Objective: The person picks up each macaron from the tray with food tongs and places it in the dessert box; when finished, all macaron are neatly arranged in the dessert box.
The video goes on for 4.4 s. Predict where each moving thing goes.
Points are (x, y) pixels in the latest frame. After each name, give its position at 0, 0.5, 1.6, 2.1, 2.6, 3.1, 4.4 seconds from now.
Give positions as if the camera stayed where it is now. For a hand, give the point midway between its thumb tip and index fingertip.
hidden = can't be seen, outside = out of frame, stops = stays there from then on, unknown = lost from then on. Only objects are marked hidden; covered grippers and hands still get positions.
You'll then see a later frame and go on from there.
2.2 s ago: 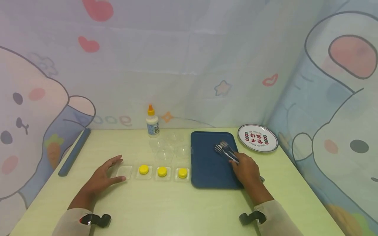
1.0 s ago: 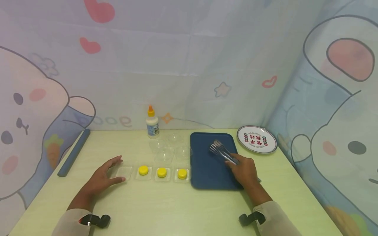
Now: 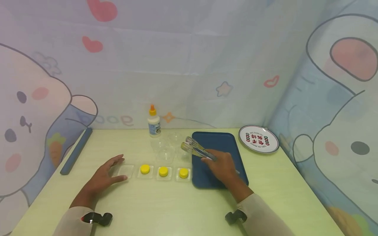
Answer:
metal food tongs: (207, 155) (189, 158) (159, 163) (151, 163) (147, 167) (145, 167) (175, 158)
pink macaron: (188, 144) (170, 149) (139, 158) (131, 160) (126, 165) (126, 167) (127, 170)
right hand: (201, 153) (186, 156) (157, 162) (150, 161) (144, 164) (143, 167) (172, 155)

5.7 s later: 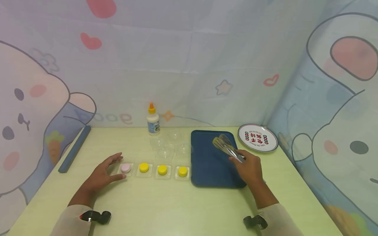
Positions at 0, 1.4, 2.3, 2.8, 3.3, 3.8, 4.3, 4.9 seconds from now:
metal food tongs: (236, 155) (264, 166) (265, 167) stops
left hand: (127, 162) (127, 161) (127, 157) (138, 151) (152, 147) (165, 146) (173, 146) (177, 146)
right hand: (229, 152) (255, 160) (255, 158) (241, 152) (224, 147) (208, 148) (198, 147) (192, 149)

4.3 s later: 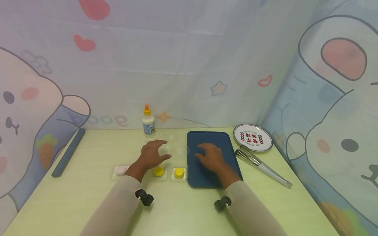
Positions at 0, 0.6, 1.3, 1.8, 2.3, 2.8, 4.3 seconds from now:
left hand: (169, 147) (173, 147) (174, 149) (175, 149) (176, 145) (176, 143) (174, 150)
right hand: (195, 148) (188, 149) (186, 150) (185, 151) (187, 148) (189, 145) (187, 150)

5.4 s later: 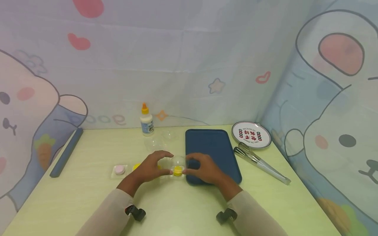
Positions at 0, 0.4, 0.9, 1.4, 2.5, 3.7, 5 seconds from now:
left hand: (173, 161) (172, 164) (172, 166) (172, 166) (172, 165) (154, 148) (155, 148)
right hand: (183, 162) (183, 164) (182, 166) (182, 166) (183, 165) (171, 154) (163, 152)

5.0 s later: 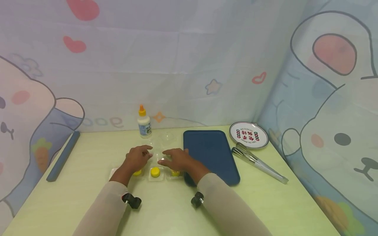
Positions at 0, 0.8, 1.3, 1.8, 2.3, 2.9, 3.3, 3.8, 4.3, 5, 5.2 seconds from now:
clear plastic dome lid: (158, 155) (160, 151) (159, 148) (157, 152) (155, 154) (155, 165) (155, 169) stops
left hand: (153, 150) (153, 146) (149, 140) (150, 145) (151, 150) (152, 161) (154, 165) (153, 166) stops
right hand: (161, 154) (168, 147) (168, 147) (165, 149) (162, 152) (161, 162) (161, 166) stops

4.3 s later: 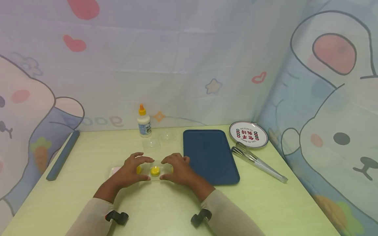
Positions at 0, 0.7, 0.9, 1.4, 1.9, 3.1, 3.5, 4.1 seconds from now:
left hand: (153, 166) (153, 168) (153, 168) (153, 167) (151, 156) (148, 145) stops
right hand: (162, 167) (162, 168) (161, 167) (161, 167) (162, 160) (162, 146) (159, 146) (157, 147)

